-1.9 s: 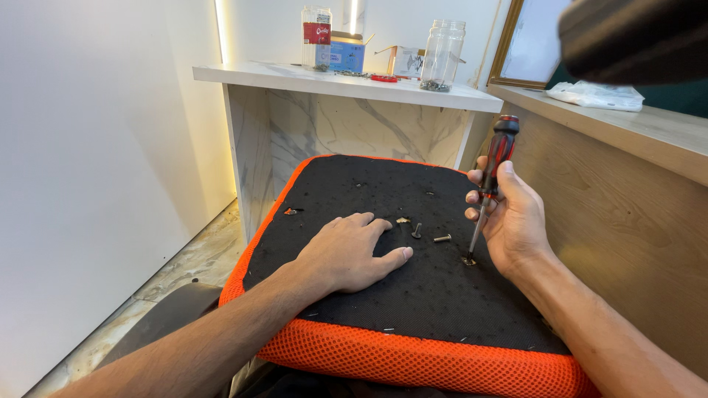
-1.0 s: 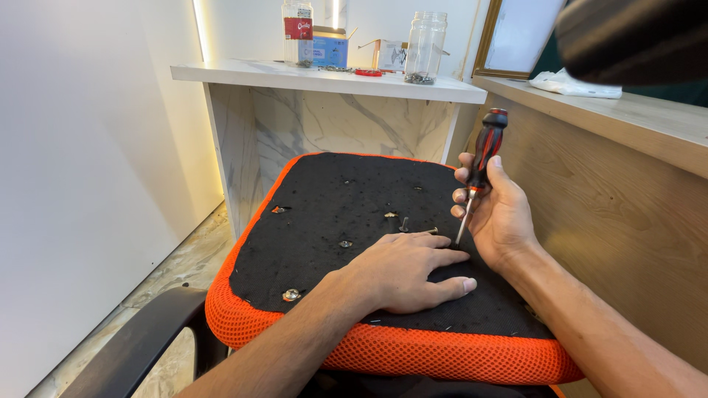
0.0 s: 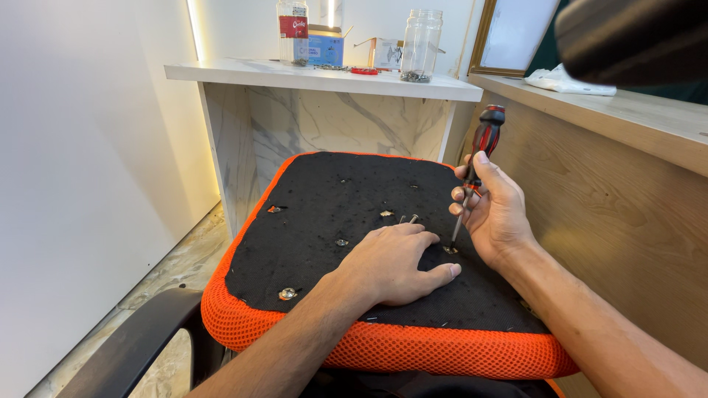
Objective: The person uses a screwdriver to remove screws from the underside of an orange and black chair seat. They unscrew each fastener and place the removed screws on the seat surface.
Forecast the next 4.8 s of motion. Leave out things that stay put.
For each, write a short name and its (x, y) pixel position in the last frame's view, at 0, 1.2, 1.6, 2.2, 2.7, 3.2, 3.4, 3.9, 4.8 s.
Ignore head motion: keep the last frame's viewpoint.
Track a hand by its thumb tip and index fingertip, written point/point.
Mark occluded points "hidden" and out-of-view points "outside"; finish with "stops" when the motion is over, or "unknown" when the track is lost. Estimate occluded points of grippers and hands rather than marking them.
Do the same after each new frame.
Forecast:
left hand: (454, 273)/(428, 244) (453, 272)/(428, 243) (454, 273)/(430, 244) (455, 272)/(430, 244) (458, 272)/(443, 243) (458, 272)/(442, 244) (459, 270)/(443, 244) (459, 270)/(442, 244) (459, 272)/(448, 245)
right hand: (486, 151)/(467, 159) (506, 155)/(460, 158) (510, 157)/(469, 165) (485, 157)/(453, 162) (492, 150)/(467, 155) (492, 149)/(465, 156) (506, 155)/(466, 161) (508, 150)/(465, 154) (503, 145)/(464, 149)

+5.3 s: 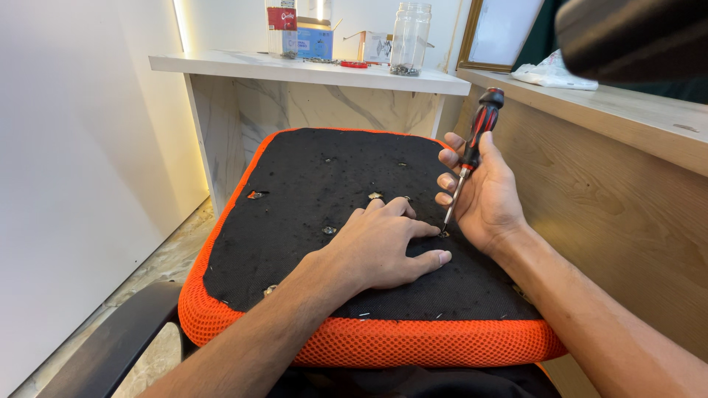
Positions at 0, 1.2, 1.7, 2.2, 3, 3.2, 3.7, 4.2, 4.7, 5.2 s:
red and black screwdriver: (470, 156) (472, 157) (481, 161) (470, 158) (475, 161) (483, 163) (478, 163) (483, 168) (481, 164) (477, 163)
left hand: (445, 263)/(432, 236) (444, 261)/(429, 233) (444, 261)/(431, 233) (443, 261)/(428, 235) (443, 261)/(430, 235) (444, 262)/(430, 235) (442, 263)/(425, 224) (440, 261)/(411, 213) (440, 261)/(409, 232) (443, 261)/(407, 199)
right hand: (492, 136)/(453, 143) (486, 137)/(461, 150) (480, 147)/(462, 151) (475, 147)/(460, 152) (495, 142)/(464, 145) (495, 147)/(463, 152) (489, 147)/(458, 153) (500, 147)/(467, 153) (502, 146)/(471, 144) (506, 146)/(466, 143)

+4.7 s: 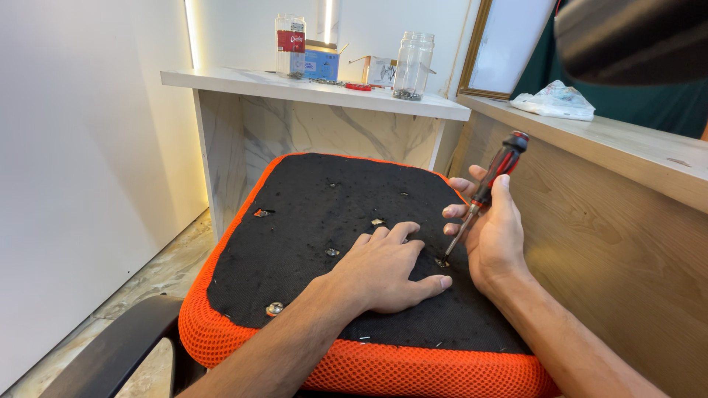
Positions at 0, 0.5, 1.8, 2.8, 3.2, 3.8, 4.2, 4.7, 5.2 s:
left hand: (443, 287)/(412, 255) (445, 286)/(411, 222) (445, 285)/(419, 257) (446, 288)/(437, 259) (447, 288)/(439, 259) (447, 288)/(424, 243) stops
right hand: (505, 177)/(475, 172) (509, 177)/(470, 171) (500, 177)/(466, 174) (508, 172)/(467, 168) (510, 172)/(467, 172) (504, 171)/(455, 167) (464, 178)/(455, 178) (497, 177)/(462, 175) (505, 173)/(467, 170)

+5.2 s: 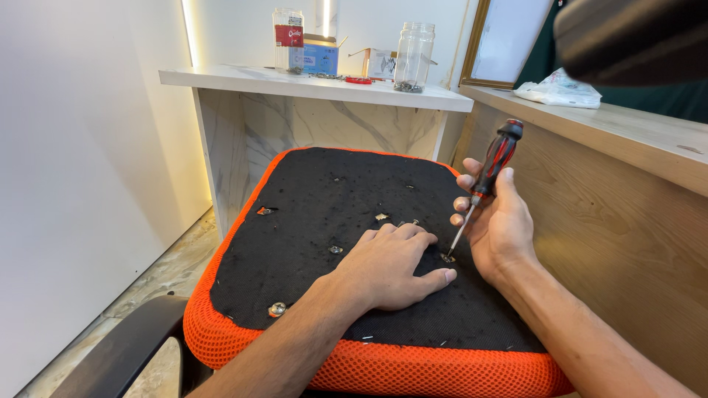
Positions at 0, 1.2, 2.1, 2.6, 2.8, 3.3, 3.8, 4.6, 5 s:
red and black screwdriver: (483, 185) (483, 180) (493, 184) (473, 180) (468, 180) (477, 181) (483, 181) stops
right hand: (510, 166)/(471, 163) (492, 163)/(474, 173) (478, 169)/(473, 172) (506, 167)/(466, 169) (494, 166)/(456, 170) (495, 164)/(466, 167) (495, 163)/(477, 166) (512, 167)/(470, 166) (511, 169)/(468, 172)

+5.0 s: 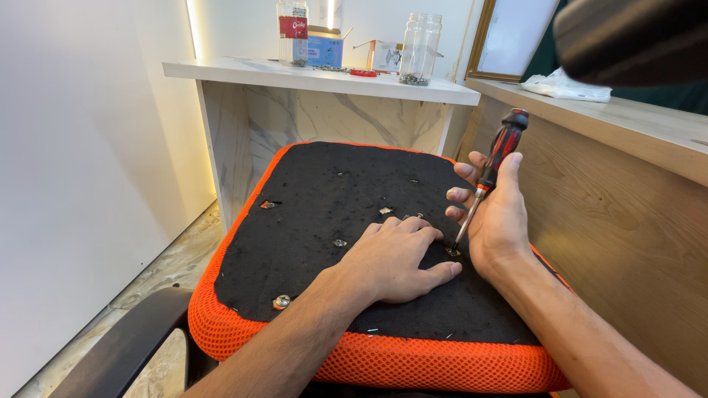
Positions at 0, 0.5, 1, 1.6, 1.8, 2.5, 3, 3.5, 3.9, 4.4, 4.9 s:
right hand: (518, 160)/(474, 163) (534, 153)/(485, 151) (530, 157)/(487, 158) (513, 156)/(470, 157) (508, 156)/(473, 158) (501, 153)/(481, 160) (497, 154)/(487, 161) (495, 155)/(480, 157) (495, 155)/(479, 157) (488, 158)/(480, 159) (496, 156)/(475, 161)

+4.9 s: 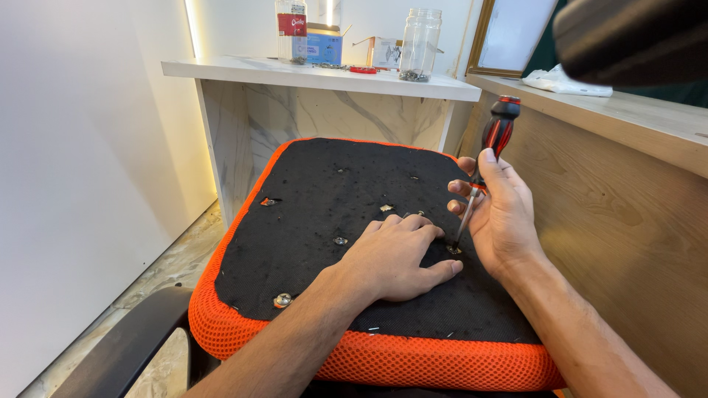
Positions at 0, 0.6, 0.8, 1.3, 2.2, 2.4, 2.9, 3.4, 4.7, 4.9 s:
red and black screwdriver: (482, 167) (491, 172) (487, 169) (483, 167) (485, 167) (508, 175) (537, 193) (528, 200) stops
left hand: (457, 270)/(433, 238) (456, 270)/(434, 235) (455, 270)/(434, 235) (456, 269)/(434, 235) (456, 270)/(432, 238) (455, 270)/(433, 237) (454, 270)/(448, 250) (455, 258)/(449, 236) (447, 226)/(438, 210) (427, 206)/(418, 197)
right hand: (498, 151)/(476, 157) (527, 160)/(479, 156) (496, 153)/(481, 156) (490, 153)/(475, 156) (488, 154)/(473, 156) (490, 159)/(487, 162) (565, 176)/(523, 188) (552, 183)/(515, 194) (540, 190)/(517, 198) (542, 190)/(518, 197)

